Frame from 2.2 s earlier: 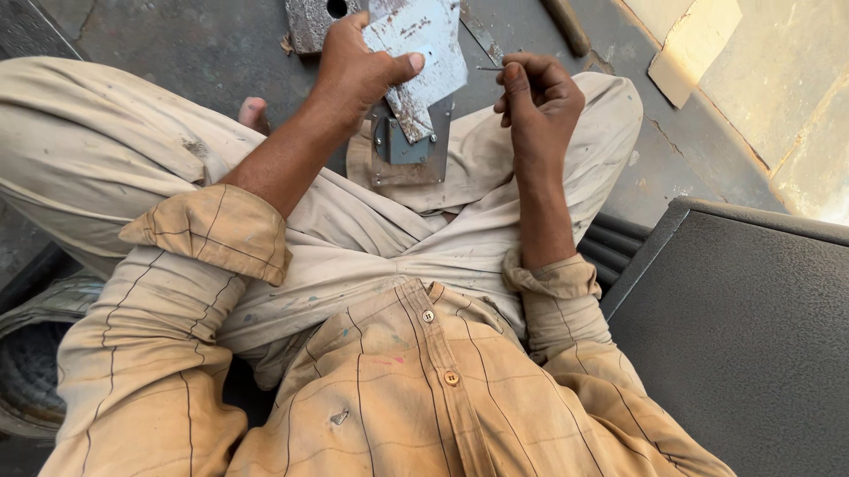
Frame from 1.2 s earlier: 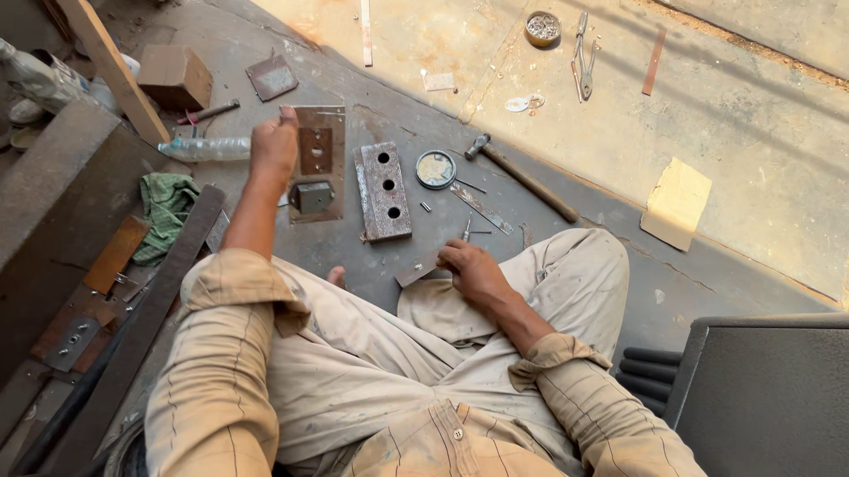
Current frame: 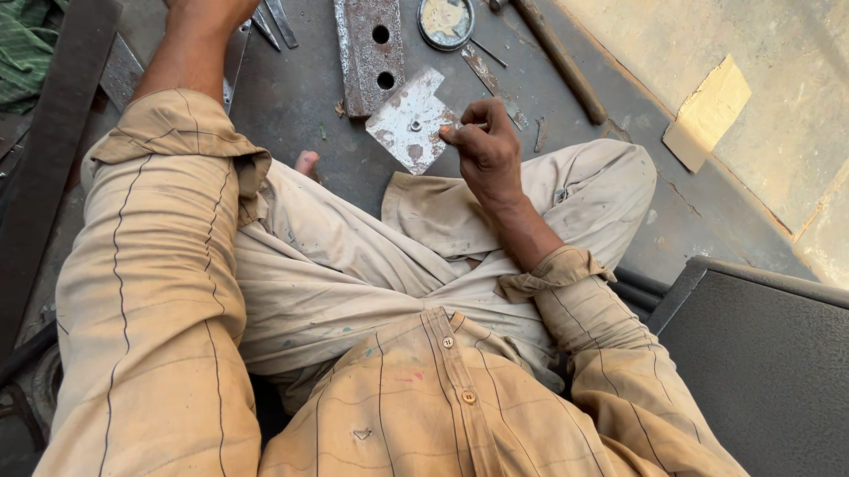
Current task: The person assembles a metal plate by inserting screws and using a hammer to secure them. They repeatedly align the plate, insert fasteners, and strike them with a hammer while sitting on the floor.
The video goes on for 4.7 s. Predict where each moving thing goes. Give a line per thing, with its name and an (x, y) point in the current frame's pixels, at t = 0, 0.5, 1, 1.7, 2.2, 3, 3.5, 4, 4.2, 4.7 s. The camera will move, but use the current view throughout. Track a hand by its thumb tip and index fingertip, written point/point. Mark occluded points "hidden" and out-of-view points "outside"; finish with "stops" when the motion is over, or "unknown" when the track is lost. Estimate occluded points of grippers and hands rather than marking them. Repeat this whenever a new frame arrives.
small notched metal plate with centre hole: (414, 123) (433, 166) (413, 69) (386, 29) (390, 17) stops
wooden-handled ball-peen hammer: (554, 56) (554, 56) (554, 56) (554, 56) (554, 56) (543, 34) (529, 101) (529, 76) (578, 117) (474, 79)
flat steel chisel: (281, 24) hidden hidden hidden hidden outside outside outside (349, 9) (360, 18)
right hand: (445, 134)/(448, 133) (464, 157)/(447, 150) (436, 76)/(434, 70) (411, 45)/(412, 31) (415, 36)/(416, 22) (550, 53)/(565, 58) (519, 107)/(518, 132) (517, 123)/(522, 116) (483, 121)/(507, 100) (466, 139)/(472, 138)

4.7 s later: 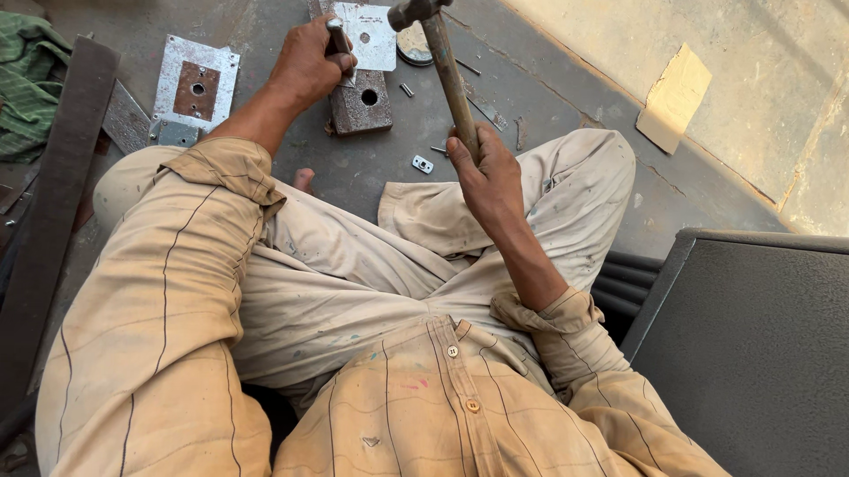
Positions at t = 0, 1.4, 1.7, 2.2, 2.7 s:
small notched metal plate with centre hole: (365, 38) (365, 38) (365, 38) (365, 38) (356, 23)
wooden-handled ball-peen hammer: (448, 77) (406, 231) stops
flat steel chisel: (340, 42) outside stops
left hand: (359, 55)/(351, 39) outside outside (334, 12)/(306, 22) outside/(297, 22)
right hand: (449, 138)/(455, 138) (387, 209)/(396, 169) (288, 116)/(288, 84) (398, 107)/(398, 110) (367, 15)/(377, 21)

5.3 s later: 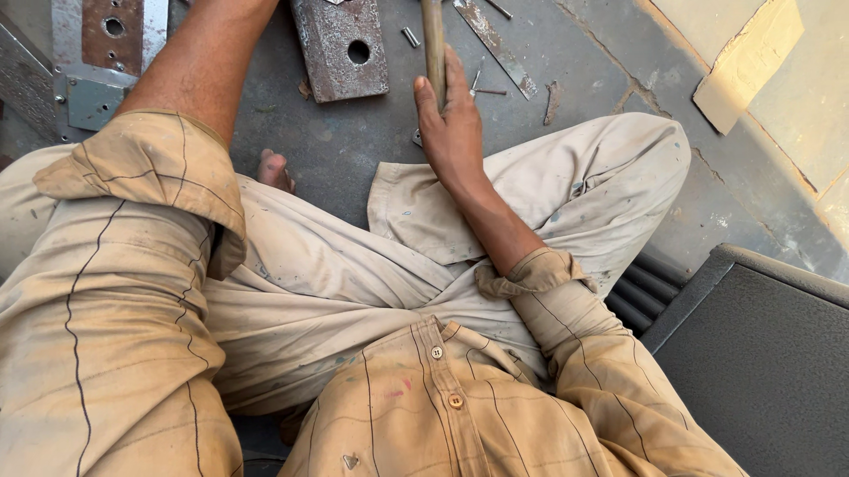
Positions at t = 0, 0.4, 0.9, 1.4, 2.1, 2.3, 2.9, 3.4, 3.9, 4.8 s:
small notched metal plate with centre hole: hidden hidden hidden outside outside outside outside outside outside (507, 32)
long metal lock base plate with square box: (109, 56) (109, 56) (109, 56) (109, 56) (109, 56) (109, 56) (109, 56) (109, 56) (109, 56) (139, 14)
wooden-handled ball-peen hammer: (434, 40) (427, 39) (463, 25) (439, 61) (526, 28) (452, 19) (442, 35) (443, 51) (554, 7) (598, 68)
right hand: (429, 70)/(459, 28) (420, 78)/(450, 42) (434, 57)/(457, 22) (412, 98)/(423, 70) (480, 45)/(490, 26) (423, 55)/(429, 33) (414, 57)/(407, 47) (409, 64)/(399, 56) (539, 5)/(515, 14) (523, 35)/outside

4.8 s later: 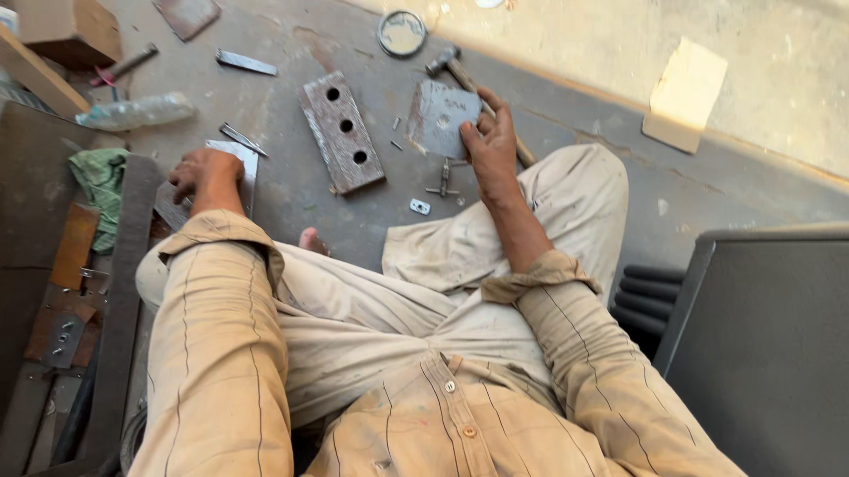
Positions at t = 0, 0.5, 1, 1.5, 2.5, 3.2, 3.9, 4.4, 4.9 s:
small notched metal plate with centre hole: (443, 121) (447, 116) (390, 154) (385, 164) (362, 148) (392, 163) (405, 172) hidden hidden
long metal lock base plate with square box: (239, 170) (236, 166) (381, 198) (380, 203) (367, 186) (392, 200) (404, 206) (393, 162) (397, 171)
small slotted oblong metal piece: (419, 207) (419, 207) (419, 207) (419, 207) (419, 207) (388, 165) hidden hidden hidden
left hand: (236, 172)/(190, 163) (225, 128)/(206, 138) (350, 127)/(368, 127) (330, 130)/(379, 140) (351, 129)/(351, 128) (381, 146)/(387, 148) (414, 180)/(413, 175) (402, 176)/(381, 174) (413, 192)/(383, 181)
right hand: (462, 122)/(479, 86) (464, 118)/(485, 83) (420, 151)/(427, 117) (401, 165)/(414, 129) (418, 184)/(416, 169) (405, 169)/(398, 156) (412, 182)/(419, 178) (411, 174)/(429, 157) (418, 180)/(439, 174)

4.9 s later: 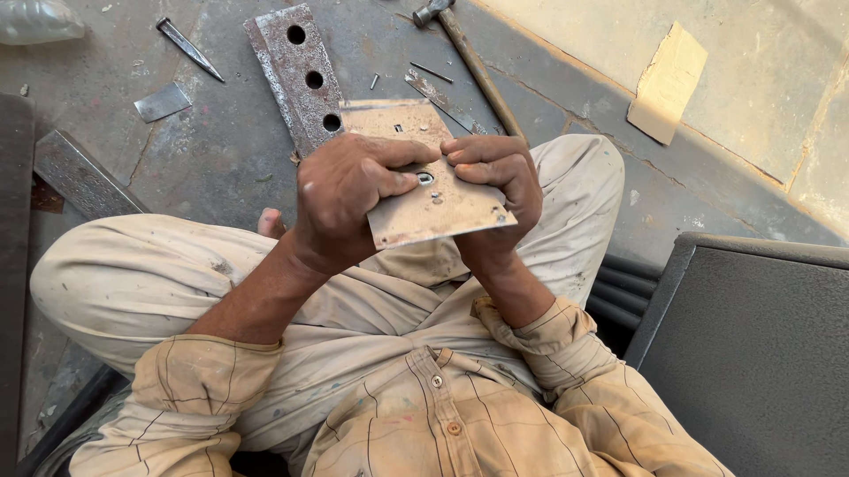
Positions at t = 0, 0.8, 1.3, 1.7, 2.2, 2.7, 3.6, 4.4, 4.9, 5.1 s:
small notched metal plate with centre hole: hidden (413, 158) (422, 179) (421, 185) (433, 197) (434, 186) (425, 188) (290, 77) stops
long metal lock base plate with square box: (422, 172) (405, 204) (417, 218) (419, 222) (426, 239) (421, 230) (422, 241) (417, 228) stops
wooden-handled ball-peen hammer: (474, 66) (474, 66) (474, 66) (474, 66) (474, 66) (474, 66) hidden (465, 65) (473, 90) (438, 94)
small slotted oblong metal piece: hidden (419, 170) (427, 183) (434, 192) (442, 204) hidden hidden (396, 112) stops
left hand: (432, 194)/(401, 181) (410, 166)/(404, 149) (422, 182)/(422, 170) (426, 188)/(425, 178) (434, 200)/(434, 188) (425, 191)/(426, 187) (436, 194)/(421, 161) (309, 65)/(254, 43) (300, 60)/(241, 57) (300, 61)/(240, 55)
right hand: (438, 179)/(462, 172) (398, 219)/(408, 202) (425, 234)/(422, 221) (429, 242)/(426, 226) (450, 203)/(464, 167) (405, 242)/(409, 228) (473, 171)/(464, 174) (466, 100)/(481, 80) (449, 107)/(476, 69) (417, 137)/(437, 97)

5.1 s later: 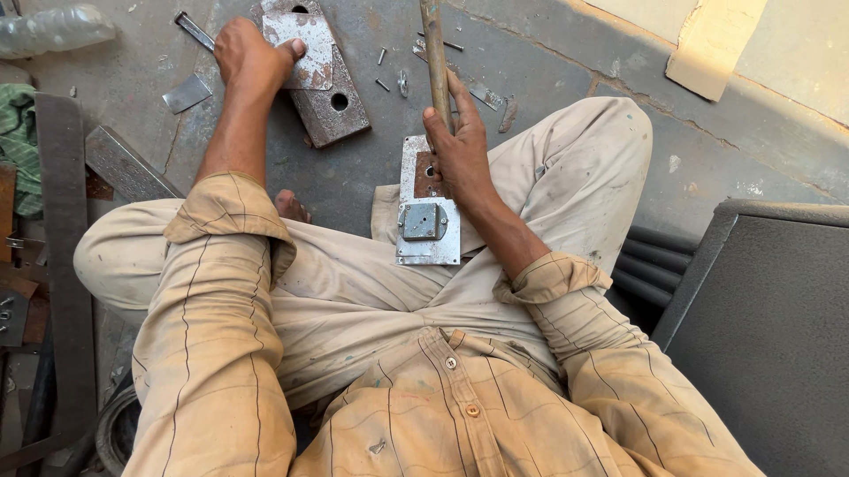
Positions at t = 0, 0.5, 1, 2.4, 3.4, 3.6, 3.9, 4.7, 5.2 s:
wooden-handled ball-peen hammer: (435, 60) (443, 67) (425, 69) (395, 72) (390, 56) (373, 59) (374, 71) (393, 101) (398, 100)
left hand: (309, 39)/(253, 39) (331, 72)/(255, 22) (331, 75)/(253, 24) (336, 72)/(251, 12) (341, 73)/(253, 7) (343, 73)/(256, 7) (341, 70)/(271, 22) (343, 77)/(268, 24) (345, 78)/(249, 6)
right hand: (423, 108)/(444, 65) (431, 113)/(450, 72) (410, 121)/(434, 71) (398, 130)/(417, 82) (400, 89)/(408, 32) (402, 108)/(398, 53) (408, 116)/(404, 62) (380, 110)/(386, 84) (395, 121)/(394, 84)

